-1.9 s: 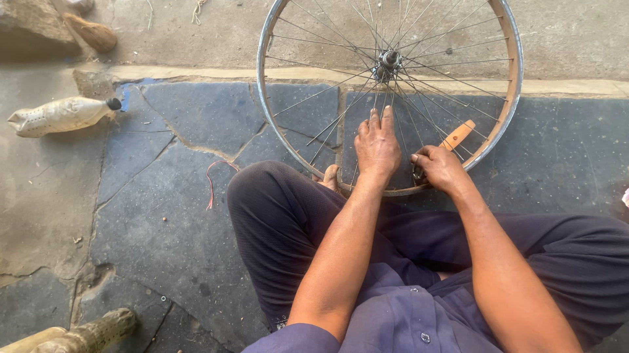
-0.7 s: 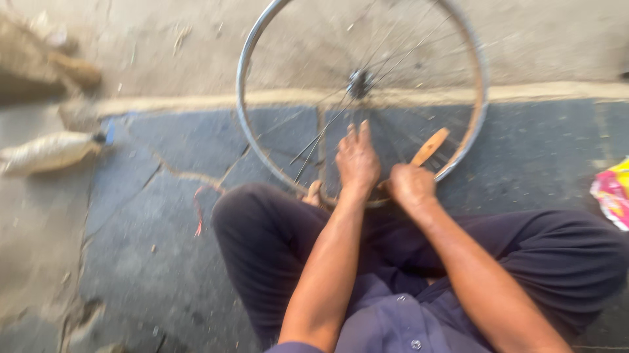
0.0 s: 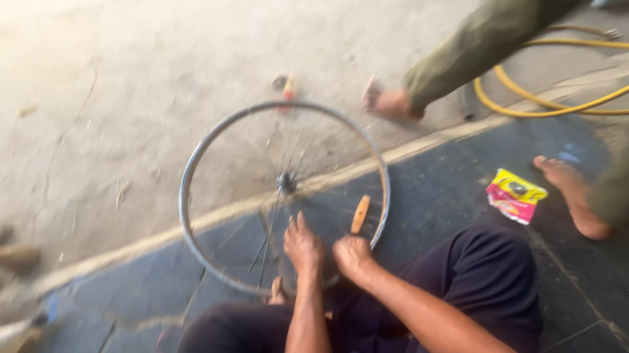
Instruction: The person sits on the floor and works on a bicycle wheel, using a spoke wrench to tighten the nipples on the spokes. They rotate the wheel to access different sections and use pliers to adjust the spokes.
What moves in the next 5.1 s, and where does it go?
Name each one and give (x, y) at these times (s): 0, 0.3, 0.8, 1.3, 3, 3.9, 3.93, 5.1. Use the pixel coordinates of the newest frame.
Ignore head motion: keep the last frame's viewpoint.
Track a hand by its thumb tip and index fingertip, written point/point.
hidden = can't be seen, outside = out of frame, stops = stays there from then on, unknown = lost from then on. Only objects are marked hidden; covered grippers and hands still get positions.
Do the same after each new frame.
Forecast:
left hand: (310, 235)/(298, 212) (311, 234)/(298, 212) (312, 235)/(297, 211) (311, 235)/(297, 211) (319, 224)/(310, 213) (300, 239)/(297, 223) (302, 240)/(297, 224) (303, 239)/(292, 227)
right hand: (344, 254)/(344, 253) (337, 256)/(329, 244) (337, 265)/(334, 248) (337, 264)/(337, 241) (342, 254)/(339, 246) (325, 253)/(324, 247) (325, 253)/(324, 247) (318, 252)/(317, 243)

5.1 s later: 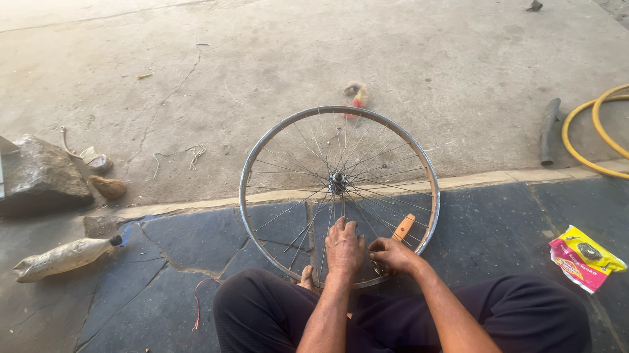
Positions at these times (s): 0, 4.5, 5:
left hand: (361, 237)/(353, 224) outside unknown

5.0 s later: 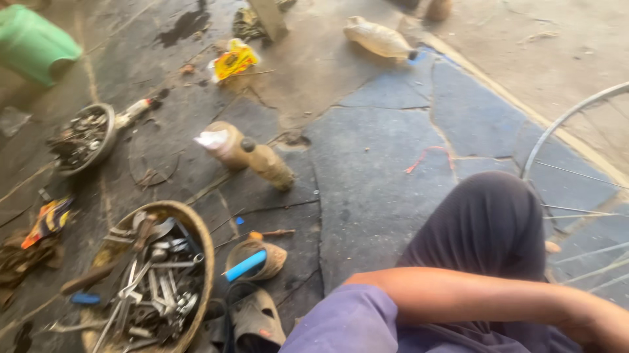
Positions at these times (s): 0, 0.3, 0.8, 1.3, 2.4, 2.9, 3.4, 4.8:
bicycle wheel: (590, 196) (609, 216) (572, 204) (582, 206) outside outside outside outside

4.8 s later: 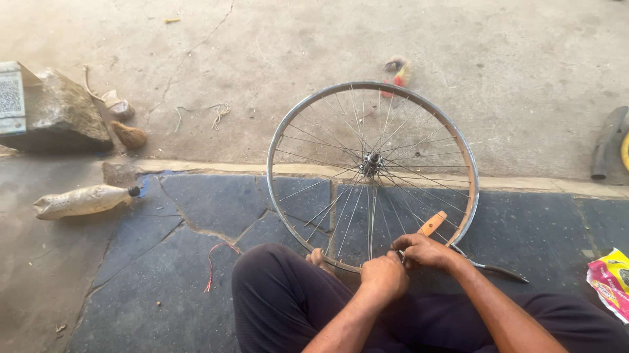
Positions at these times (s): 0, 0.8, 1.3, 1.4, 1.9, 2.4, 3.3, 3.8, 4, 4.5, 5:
round metal spoke wrench: (400, 256) (401, 251) hidden hidden hidden (398, 247) (387, 241) (385, 240) (385, 240) (383, 239) (379, 232)
left hand: (401, 269)/(389, 261) (393, 263)/(387, 257) (382, 233)/(369, 224) (375, 221)/(365, 209) (371, 226)/(360, 213) (418, 277)/(412, 281) (379, 240)/(369, 240) (377, 234)/(374, 239) (375, 237)/(362, 237) (373, 235)/(366, 237) (371, 229)/(364, 232)
right hand: (407, 256)/(392, 248) (402, 252)/(388, 243) (390, 247)/(398, 247) (387, 243)/(398, 243) (389, 236)/(395, 235) (390, 239)/(396, 243) (378, 229)/(388, 236) (349, 224)/(362, 221) (347, 211)/(348, 199) (383, 231)/(386, 224) (413, 229)/(420, 227)

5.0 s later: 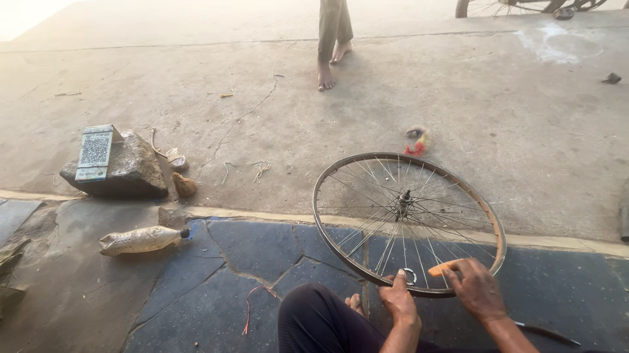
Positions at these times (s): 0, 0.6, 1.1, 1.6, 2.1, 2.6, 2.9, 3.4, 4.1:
bicycle wheel: (404, 208) (409, 201) (525, 215) (481, 242) (482, 247) (494, 274) (527, 271) (571, 243) (556, 207)
round metal spoke wrench: (408, 277) (377, 243) hidden hidden hidden hidden hidden hidden (429, 264)
left hand: (400, 272)/(393, 276) (374, 238)/(366, 238) (420, 266)/(401, 225) (435, 296)/(419, 254) (438, 313)/(426, 266) (447, 329)/(440, 286) (457, 331)/(459, 292) (443, 307)/(443, 278) (423, 266)/(413, 232)
right hand: (442, 273)/(448, 272) (412, 279)/(415, 280) (418, 290)/(413, 282) (442, 279)/(427, 284) (434, 288)/(421, 301) (440, 300)/(423, 303) (454, 306)/(440, 316) (453, 308)/(448, 327) (495, 344)/(502, 332)

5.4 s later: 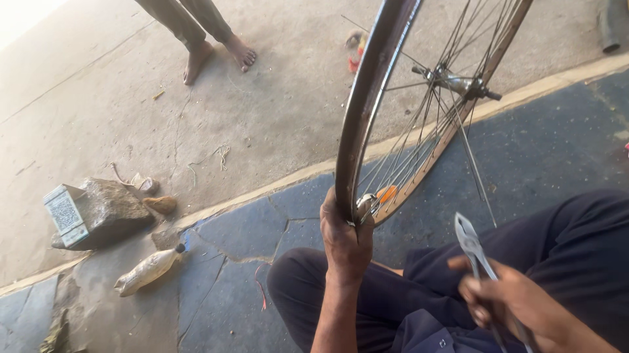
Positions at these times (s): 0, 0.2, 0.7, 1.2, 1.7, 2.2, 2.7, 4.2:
bicycle wheel: (447, 80) (452, 80) (451, 81) (448, 77) (462, 82) (489, 98) (547, 144) (410, 72)
round metal spoke wrench: (368, 204) (367, 204) (369, 203) (370, 200) hidden hidden hidden (383, 214)
metal pliers: (488, 275) (461, 277) (407, 235) (400, 232) (431, 244) (470, 267) (599, 315) (419, 253)
left hand: (366, 209)/(339, 184) (365, 206)/(338, 182) (370, 206)/(346, 183) (367, 207)/(345, 180) (399, 213)/(372, 183) (419, 237)/(402, 206) (459, 263)/(449, 235) (367, 186)/(323, 154)
right hand: (476, 284)/(462, 264) (459, 317)/(437, 288) (415, 268)/(400, 220) (401, 254)/(390, 217) (425, 266)/(417, 245) (468, 303)/(467, 282) (549, 321)/(573, 311) (378, 202)/(375, 196)

